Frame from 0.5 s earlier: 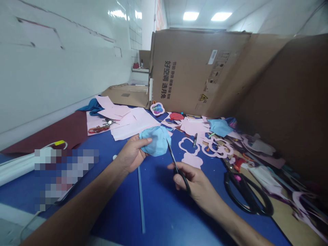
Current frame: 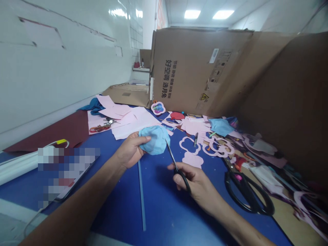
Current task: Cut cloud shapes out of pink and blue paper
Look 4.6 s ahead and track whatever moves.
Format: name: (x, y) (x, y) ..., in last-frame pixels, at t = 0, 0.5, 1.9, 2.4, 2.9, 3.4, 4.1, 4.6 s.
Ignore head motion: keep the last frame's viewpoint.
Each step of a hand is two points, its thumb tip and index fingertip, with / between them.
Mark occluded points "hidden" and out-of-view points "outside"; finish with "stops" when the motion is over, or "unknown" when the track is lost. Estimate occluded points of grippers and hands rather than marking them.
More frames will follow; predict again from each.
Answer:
light blue fabric cloud piece: (155, 140) (154, 141) (154, 142) (154, 142) (156, 141) (158, 142) (158, 149) (157, 149)
left hand: (153, 138)/(158, 130) (153, 138)/(157, 132) (153, 139)/(157, 134) (153, 139)/(158, 134) (156, 139)/(160, 132) (159, 140)/(162, 131) (162, 143)/(162, 141) (162, 142)/(161, 141)

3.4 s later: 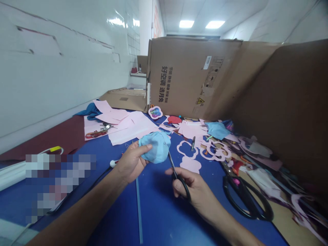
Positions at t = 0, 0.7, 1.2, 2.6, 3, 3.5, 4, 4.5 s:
light blue fabric cloud piece: (155, 148) (156, 155) (155, 155) (155, 155) (155, 156) stops
left hand: (156, 145)/(159, 137) (160, 149)/(159, 146) (159, 148)/(158, 147) stops

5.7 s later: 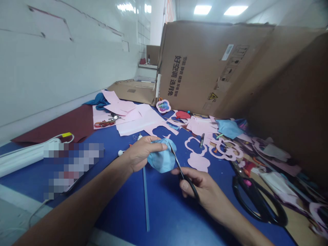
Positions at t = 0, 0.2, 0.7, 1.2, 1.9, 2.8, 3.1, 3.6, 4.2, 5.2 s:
left hand: (171, 147)/(171, 147) (171, 147)/(171, 148) (172, 149)/(172, 150) (172, 150)/(172, 150) (171, 148)/(171, 150) (172, 149)/(171, 149) (171, 147)/(169, 145) (169, 142)/(165, 141) stops

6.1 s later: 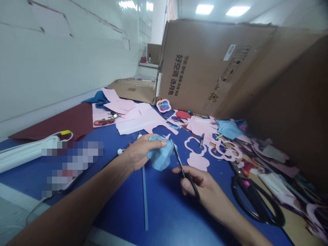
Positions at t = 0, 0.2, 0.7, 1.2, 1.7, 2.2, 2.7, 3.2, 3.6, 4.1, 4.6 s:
light blue fabric cloud piece: (160, 152) (160, 153) (161, 154) (160, 154) (159, 153) (158, 153) (166, 166) (170, 171) (171, 163) (164, 155) (162, 153)
small black-handled scissors: (183, 171) (183, 171) (183, 172) (183, 172) (182, 172) (182, 172) (198, 156) (195, 157) (195, 157) (194, 170) (193, 172)
left hand: (170, 143)/(167, 144) (170, 144)/(167, 145) (170, 145)/(165, 145) (170, 145)/(167, 146) (169, 146)/(166, 147) (169, 147)/(166, 147) (180, 164)/(173, 163) (183, 171)/(177, 169) (184, 160)/(176, 161) (175, 151)/(170, 149) (171, 148)/(166, 147)
right hand: (179, 177)/(171, 174) (180, 178)/(171, 174) (179, 178)/(170, 174) (179, 179)/(170, 175) (177, 180)/(170, 176) (177, 180)/(171, 176) (184, 170)/(186, 156) (181, 171)/(185, 158) (181, 171)/(185, 158) (190, 180)/(184, 174) (191, 182)/(183, 177)

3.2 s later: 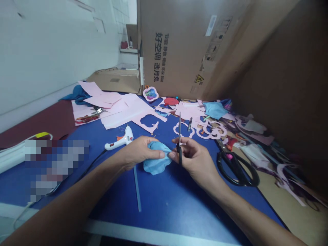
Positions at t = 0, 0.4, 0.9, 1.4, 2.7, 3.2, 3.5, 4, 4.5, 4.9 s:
light blue fabric cloud piece: (157, 158) (156, 150) (149, 143) (147, 142) stops
small black-handled scissors: (179, 141) (179, 141) (179, 152) (178, 155) stops
left hand: (168, 156)/(164, 154) (168, 145)/(162, 147) (159, 137)/(156, 137) (155, 135)/(152, 135) (155, 137)/(150, 137) stops
right hand: (166, 156)/(171, 143) (166, 156)/(171, 143) (175, 162)/(170, 158) (175, 164)/(170, 161) (177, 168)/(171, 163) stops

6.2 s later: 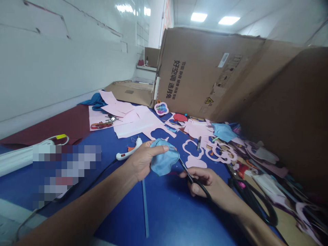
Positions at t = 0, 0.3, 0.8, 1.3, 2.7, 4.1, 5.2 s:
light blue fabric cloud piece: (164, 157) (166, 159) (167, 160) (166, 160) (170, 175) (180, 175) (179, 183)
small black-handled scissors: (189, 176) (188, 176) (188, 176) (188, 176) (201, 157) (199, 158) (195, 159)
left hand: (172, 148)/(172, 149) (174, 150)/(173, 150) (175, 150)/(172, 150) (174, 150)/(171, 150) (183, 172)/(176, 171) (186, 177)/(179, 171) (184, 185)/(183, 176)
right hand: (188, 187)/(179, 180) (187, 185)/(178, 179) (185, 184)/(177, 178) (185, 183)/(177, 177) (190, 170)/(190, 155) (190, 168)/(189, 156) (189, 177)/(187, 160)

